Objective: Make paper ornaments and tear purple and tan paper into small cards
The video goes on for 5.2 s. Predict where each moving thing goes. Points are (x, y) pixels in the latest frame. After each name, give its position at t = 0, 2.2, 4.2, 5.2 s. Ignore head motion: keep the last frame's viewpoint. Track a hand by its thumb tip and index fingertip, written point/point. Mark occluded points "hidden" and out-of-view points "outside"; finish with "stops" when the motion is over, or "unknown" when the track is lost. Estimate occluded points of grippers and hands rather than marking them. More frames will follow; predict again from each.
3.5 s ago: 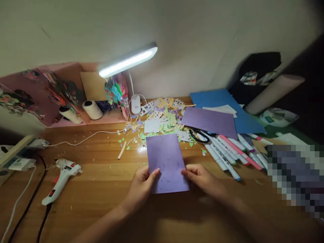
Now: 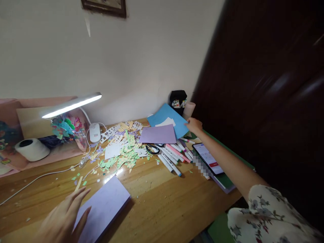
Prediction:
blue paper sheet: (170, 119) (253, 180) (232, 168) (233, 179)
dark green paper sheet: (225, 172) (237, 146) (229, 149) (223, 159)
right hand: (185, 120)/(186, 120) (275, 171)/(271, 172) (219, 175)/(216, 172) (219, 142)/(218, 142)

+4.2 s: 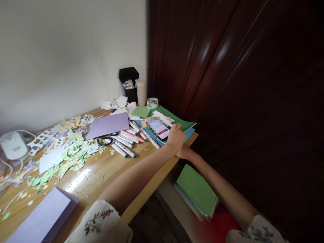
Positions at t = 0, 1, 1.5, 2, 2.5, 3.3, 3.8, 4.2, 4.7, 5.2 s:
folded purple paper: (43, 219) (43, 219) (43, 219) (43, 219) (43, 219) (43, 219) (43, 219) (43, 219) (43, 219) outside
blue paper sheet: (175, 137) (177, 145) (178, 145) (178, 145) hidden hidden hidden hidden hidden hidden
dark green paper sheet: (173, 122) (173, 132) (171, 131) (170, 132) (170, 132) (170, 129) (145, 147) stops
left hand: (187, 136)/(183, 131) (175, 154)/(163, 149) (172, 155)/(159, 146) (172, 154)/(158, 144) (172, 156)/(163, 150) (168, 151)/(157, 142) (170, 154)/(159, 144) (170, 153)/(160, 144) (93, 217)/(91, 201) outside/(46, 226)
right hand: (168, 146)/(166, 144) (170, 117)/(170, 117) (169, 116)/(169, 114) (169, 113)/(169, 112) (168, 113)/(169, 114) (167, 115)/(167, 113) (154, 106)/(153, 103) (154, 108)/(151, 107) (132, 121)/(127, 119) (108, 139)/(108, 135)

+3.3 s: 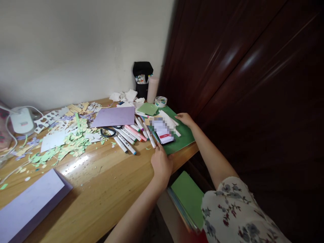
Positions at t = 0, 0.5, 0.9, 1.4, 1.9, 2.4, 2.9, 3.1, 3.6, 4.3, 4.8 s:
folded purple paper: (34, 206) (34, 206) (34, 206) (34, 206) (40, 212) outside (42, 212) (47, 212) (44, 203) (42, 192) (50, 214)
flat purple paper sheet: (114, 117) (114, 117) (114, 117) (114, 117) (113, 120) (62, 114) (108, 116) (105, 126) (108, 125) stops
dark green paper sheet: (178, 132) (163, 142) stops
left hand: (170, 155)/(160, 143) (172, 158)/(162, 145) (172, 157)/(163, 145) (84, 207)/(84, 190) outside/(37, 205) outside (37, 205)/(32, 191) (44, 199)/(35, 198) (36, 195)/(49, 192) (21, 198)/(32, 192) (33, 200)/(42, 199)
right hand: (174, 116)/(174, 115) (163, 105)/(162, 102) (162, 107)/(160, 106) (139, 116)/(134, 113) (111, 130)/(112, 126) (78, 133)/(58, 128) (110, 108)/(112, 106) (99, 123)/(100, 117) (49, 185)/(40, 187) (75, 158)/(74, 160) (50, 196)/(50, 199)

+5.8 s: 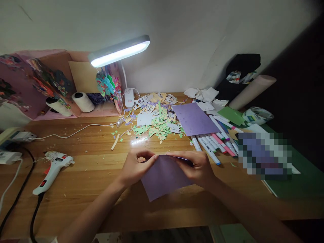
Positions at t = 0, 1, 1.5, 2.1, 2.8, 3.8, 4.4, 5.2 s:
folded purple paper: (165, 175) (166, 174) (160, 164) (160, 148) (176, 164) (155, 165) (154, 166) (154, 161)
left hand: (159, 156)/(158, 162) (158, 159)/(163, 159) (150, 152)/(152, 153) (152, 150)/(146, 134) (167, 173)/(159, 140) (147, 159)/(154, 147) (150, 156)/(152, 142) (148, 157)/(152, 142)
right hand: (175, 159)/(166, 156) (169, 154)/(167, 155) (181, 144)/(181, 146) (169, 151)/(173, 158) (185, 169)/(179, 165) (170, 153)/(175, 158) (172, 150)/(178, 160) (174, 146)/(175, 153)

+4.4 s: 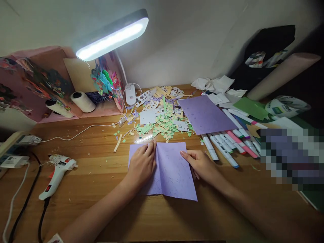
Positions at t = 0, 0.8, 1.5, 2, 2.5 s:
folded purple paper: (160, 169) (159, 164) (144, 166) stops
torn purple card: hidden hidden (178, 170) (194, 175) (222, 117)
right hand: (180, 151)/(186, 163) (181, 147)/(183, 155) (183, 168)/(181, 164) (203, 178)/(200, 172) (231, 121)/(227, 126)

